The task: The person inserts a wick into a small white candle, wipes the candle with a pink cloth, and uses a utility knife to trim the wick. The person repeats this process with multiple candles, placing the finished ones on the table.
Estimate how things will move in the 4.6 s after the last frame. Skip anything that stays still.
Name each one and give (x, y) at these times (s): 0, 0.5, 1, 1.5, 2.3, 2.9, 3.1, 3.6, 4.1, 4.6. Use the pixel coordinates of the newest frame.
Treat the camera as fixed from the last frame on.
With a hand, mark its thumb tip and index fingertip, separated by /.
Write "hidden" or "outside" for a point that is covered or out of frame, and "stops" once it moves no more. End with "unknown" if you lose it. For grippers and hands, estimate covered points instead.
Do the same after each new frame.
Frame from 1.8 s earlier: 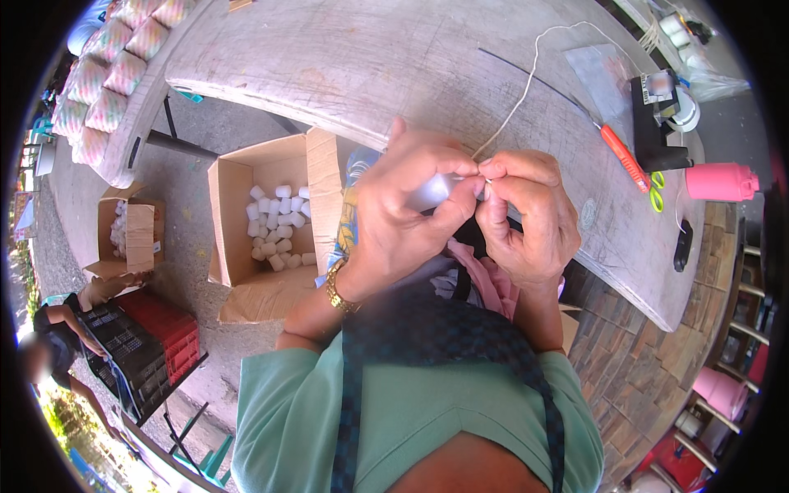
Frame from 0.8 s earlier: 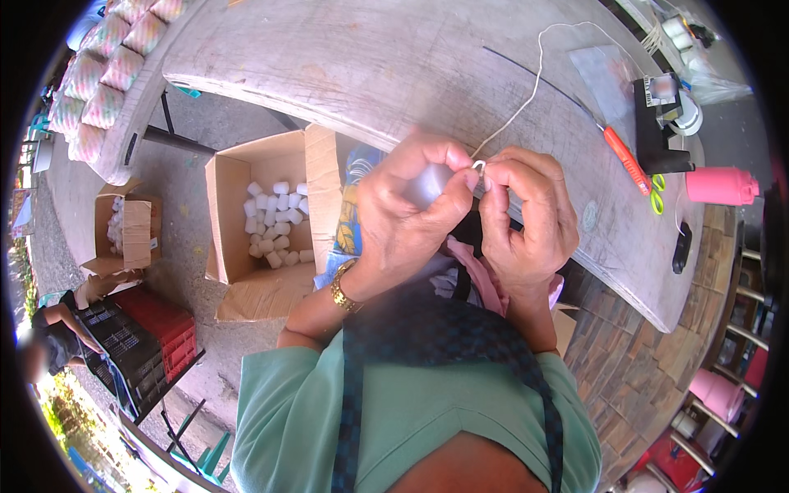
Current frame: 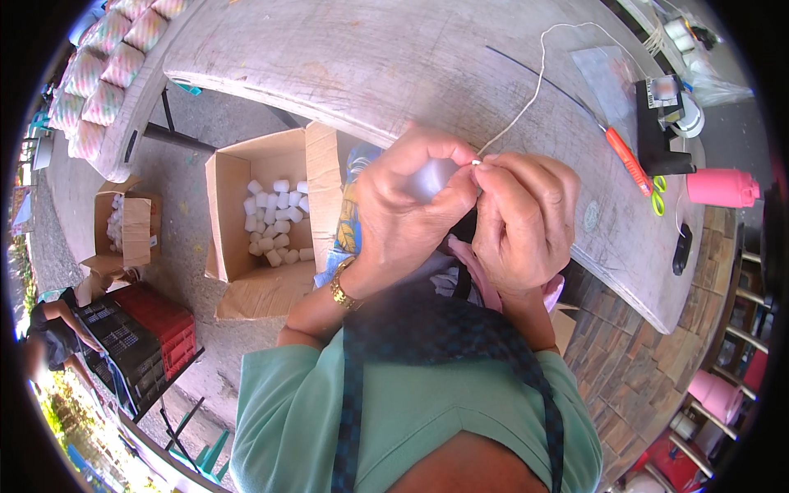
small white candle: (430, 180) (430, 174) (431, 173) (430, 190) (431, 212) (433, 224) (434, 234) hidden hidden hidden
long white wick string: (513, 122) (516, 121) (518, 121) (502, 120) (490, 119) (489, 125) (483, 128) (477, 126) (472, 125) (473, 121)
left hand: (468, 174)/(464, 161) (462, 165)/(454, 151) (465, 167)/(458, 153) (460, 178)/(469, 168) (458, 198)/(487, 176) (456, 211)/(484, 194) (451, 213)/(481, 205) (455, 190)/(468, 183) (439, 187)/(460, 182) (440, 176)/(462, 173)
right hand: (491, 168)/(493, 168) (481, 160)/(486, 150) (481, 159)/(492, 154) (485, 160)/(494, 158) (503, 163)/(506, 171) (524, 167)/(525, 169) (524, 172)/(528, 173) (512, 197)/(525, 173) (508, 187)/(524, 181) (515, 195)/(520, 185)

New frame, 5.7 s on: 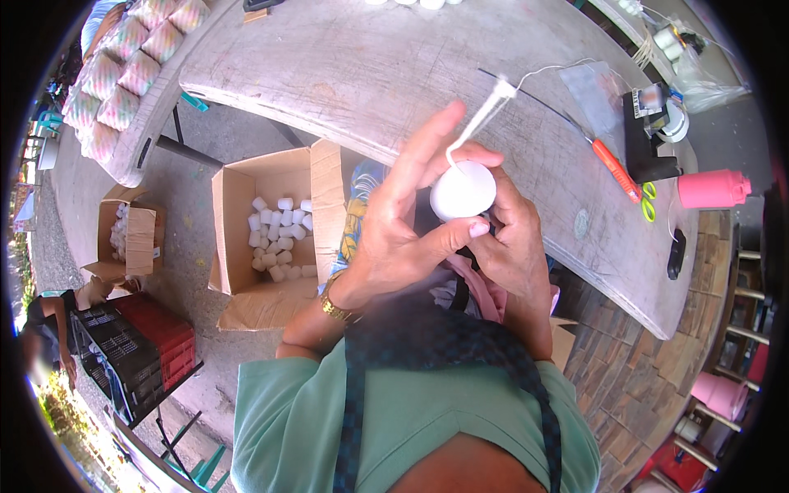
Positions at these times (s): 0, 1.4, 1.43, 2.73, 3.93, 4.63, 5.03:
small white candle: (462, 192) (479, 233) (478, 232) (480, 223) (460, 218) (455, 238) (448, 230)
long white wick string: (488, 108) (461, 124) (461, 125) (469, 134) (500, 152) stops
left hand: (485, 234)/(446, 101) (504, 269)/(513, 209) (504, 268)/(514, 208) (491, 265)/(492, 196) (483, 228)/(488, 199) (481, 217)/(495, 200) (477, 223)/(490, 208)
right hand: (452, 211)/(457, 162) (500, 160)/(502, 155) (499, 160)/(501, 156) (512, 225)/(532, 223) (507, 208)/(511, 199) (511, 201)/(524, 197) (514, 195)/(520, 198)

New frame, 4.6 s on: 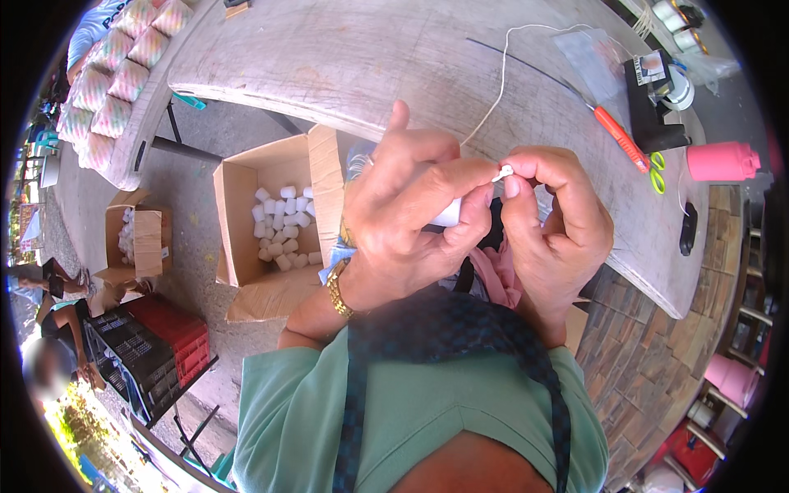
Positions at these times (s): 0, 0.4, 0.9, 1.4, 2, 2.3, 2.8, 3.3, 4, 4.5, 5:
small white candle: (446, 212) (438, 204) (414, 203) (408, 187) (416, 191) (432, 206) (423, 183) (430, 194) (424, 185) (426, 196) (433, 185)
long white wick string: (487, 116) (485, 116) (478, 126) (486, 119) (491, 118) (475, 108) (472, 103) (446, 86) (457, 90) (473, 85) (442, 72)
left hand: (473, 188)/(486, 169) (469, 195)/(482, 178) (452, 187)/(464, 181) (451, 178)/(460, 169) (472, 191)/(482, 168) (476, 198)/(482, 177) (472, 193)/(470, 181) (462, 179)/(466, 163) (465, 190)/(471, 167) (449, 192)/(466, 173) (447, 162)/(455, 155)
right hand: (505, 169)/(517, 163) (508, 162)/(512, 165) (514, 200)/(513, 188) (510, 193)/(520, 166) (474, 183)/(497, 183) (482, 185)/(506, 176) (480, 181)/(496, 191) (480, 163)/(492, 159) (487, 172)/(502, 172) (508, 191)/(519, 186) (501, 189)/(525, 189)

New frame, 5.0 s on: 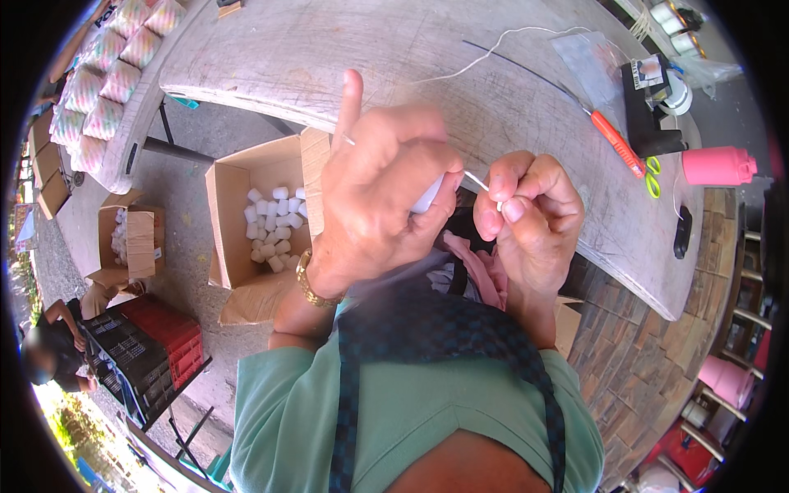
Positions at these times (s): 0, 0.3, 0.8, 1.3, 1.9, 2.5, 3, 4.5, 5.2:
small white candle: (427, 194) (418, 181) (418, 183) (413, 187) (406, 192) (431, 225) hidden (341, 137) (437, 234)
long white wick string: (438, 78) (425, 79) (421, 79) (431, 78) (443, 80) (447, 80) (450, 81) (409, 166) (530, 154)
pink cloth: (485, 272) (485, 272) (485, 272) (485, 272) (485, 272) (485, 272) (485, 272) (596, 299) (520, 253)
left hand: (441, 169)/(450, 163) (436, 154)/(439, 150) (430, 153)/(440, 150) (434, 163)/(443, 157) (428, 161)/(442, 153) (466, 190)/(474, 174) (471, 201)/(478, 193) (322, 129)/(349, 95) (472, 259)/(435, 198)
right hand: (496, 198)/(521, 199) (487, 197)/(518, 193) (485, 198)/(508, 167) (478, 200)/(502, 197) (495, 187)/(505, 174) (501, 189)/(509, 179) (503, 186)/(510, 185) (630, 312)/(632, 291) (490, 221)/(482, 182)

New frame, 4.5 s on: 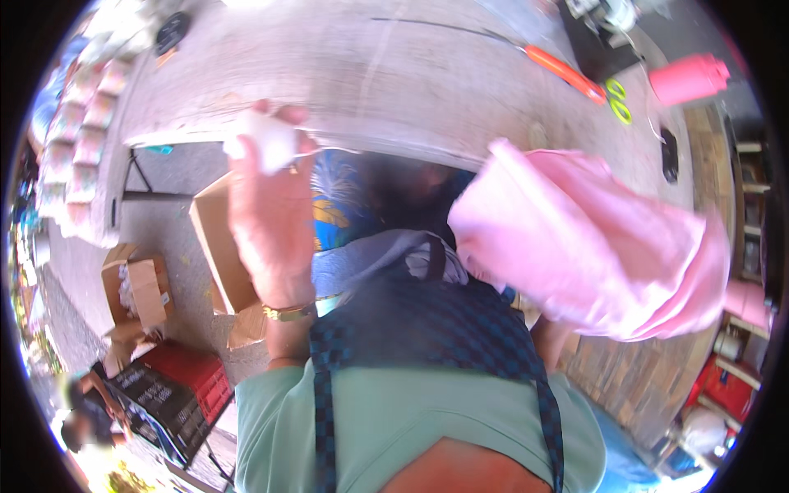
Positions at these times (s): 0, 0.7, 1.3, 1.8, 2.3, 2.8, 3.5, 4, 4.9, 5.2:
small white candle: (263, 142) (372, 208) (293, 172) (356, 216) (371, 216) (399, 249) (400, 266) (400, 274) (402, 283) (394, 268)
long white wick string: (333, 150) (450, 103) (433, 90) (414, 110) (402, 117) (422, 135) (422, 139) (424, 143) (419, 154) (401, 140)
pink cloth: (586, 244) (462, 207) (450, 206) (446, 234) (458, 215) (462, 232) (465, 226) (460, 235) (455, 246) (453, 234)
left hand: (238, 140)/(265, 102) (417, 225)/(359, 173) (255, 185)/(318, 127) (338, 198)/(399, 191) (336, 197)/(412, 188) (368, 219)/(450, 238) (357, 262)/(461, 253) (353, 274)/(448, 270) (370, 285)/(448, 279) (358, 253)/(449, 271)
right hand: (625, 249)/(624, 227) (429, 182)/(417, 147) (432, 205)/(420, 169) (441, 252)/(421, 215) (455, 219)/(435, 184) (442, 225)/(425, 192) (466, 226)/(446, 193) (463, 226)/(441, 198) (412, 221)/(392, 202) (429, 226)/(406, 207)

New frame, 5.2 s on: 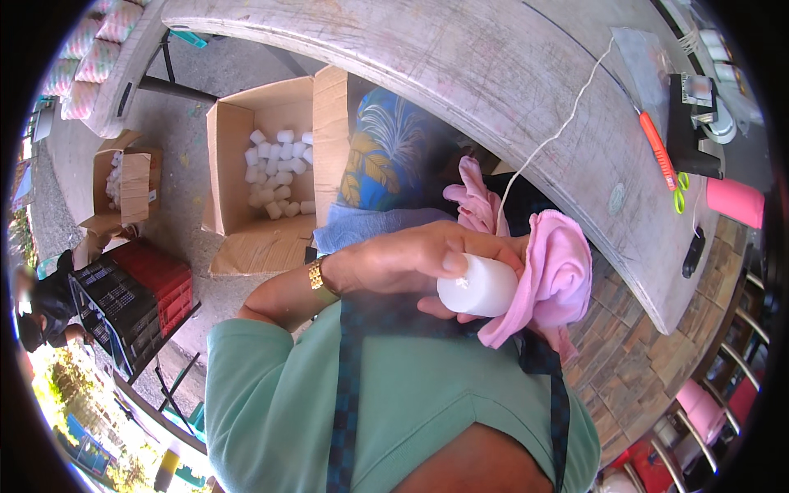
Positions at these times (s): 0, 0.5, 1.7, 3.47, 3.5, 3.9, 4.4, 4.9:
small white candle: (477, 286) (477, 318) (409, 164) (407, 112) (404, 113) (401, 112) (407, 116) (411, 114)
long white wick string: (534, 154) (548, 182) (514, 122) (565, 51) (557, 48) (550, 49) stops
pink cloth: (545, 274) (540, 286) (560, 261) (531, 236) (531, 236) (531, 236) (531, 236) hidden
orange utility knife: (656, 148) (656, 148) hidden (674, 162) (663, 157) (483, 152) (451, 137) (437, 129)
left hand: (468, 270)/(514, 299) (462, 335)/(503, 324) (372, 155)/(441, 134) (414, 117)/(406, 74) (415, 119)/(404, 75) (416, 122)/(412, 76) (419, 127)/(426, 82) (419, 129)/(430, 83)
right hand: (521, 253)/(504, 221) (503, 225)/(482, 199) (604, 284)/(593, 271) (667, 133)/(678, 102) (663, 142)/(671, 107) (484, 143)/(481, 91) (463, 140)/(449, 87) (458, 140)/(438, 83)

